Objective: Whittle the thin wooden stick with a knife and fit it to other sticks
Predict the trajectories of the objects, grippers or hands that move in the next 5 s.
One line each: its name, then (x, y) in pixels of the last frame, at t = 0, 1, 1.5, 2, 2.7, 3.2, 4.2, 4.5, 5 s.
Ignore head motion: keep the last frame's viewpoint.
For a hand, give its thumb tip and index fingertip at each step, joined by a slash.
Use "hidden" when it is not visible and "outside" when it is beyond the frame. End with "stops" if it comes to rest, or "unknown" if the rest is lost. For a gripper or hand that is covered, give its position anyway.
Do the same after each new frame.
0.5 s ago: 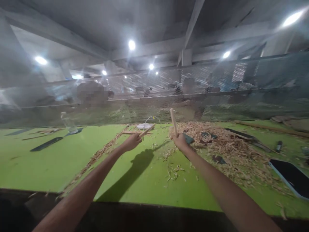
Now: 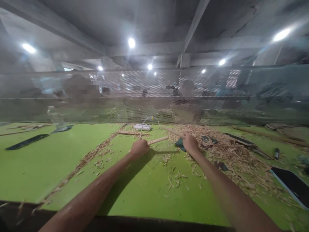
pale flat wooden stick: (157, 140) (158, 157) (154, 158) (153, 154) (154, 154) (151, 150) (151, 147) (158, 131) (155, 128)
pale flat wooden stick: (174, 132) (168, 147) (165, 139) (169, 133) (160, 141) (152, 138) (149, 131) (146, 129) (145, 130)
left hand: (148, 144)/(147, 148) (154, 144)/(150, 148) (151, 139)/(155, 130) (148, 138)/(152, 125) (147, 136)/(147, 134) (140, 135)/(141, 136) (138, 137)/(136, 135) (136, 137)/(135, 137) (135, 137)/(135, 136)
right hand: (185, 137)/(183, 136) (173, 137)/(172, 139) (176, 141)/(174, 136) (178, 141)/(176, 137) (171, 144)/(165, 136) (156, 149)/(149, 143) (154, 151)/(149, 147) (161, 144)/(156, 140) (161, 144)/(160, 144)

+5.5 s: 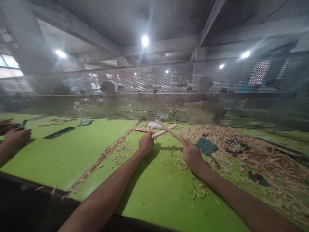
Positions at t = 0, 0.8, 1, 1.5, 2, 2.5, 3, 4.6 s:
pale flat wooden stick: (171, 132) (176, 129) (177, 131) (187, 139) (182, 134) (183, 139) (177, 149) (182, 147)
pale flat wooden stick: (163, 131) (163, 135) (163, 135) (164, 135) (165, 137) (167, 137) (167, 152) hidden
left hand: (152, 137)/(152, 136) (153, 137)/(152, 138) (152, 137)/(152, 139) (152, 137)/(152, 138) (152, 138)/(153, 139) (156, 140)/(158, 140) (163, 140)/(162, 141) unknown
right hand: (187, 147)/(178, 134) (188, 143)/(184, 141) (190, 143)/(188, 144) (196, 142)/(193, 142) (195, 142)/(191, 140) (192, 140)/(189, 140) (192, 145)/(185, 142) (187, 142)/(184, 145)

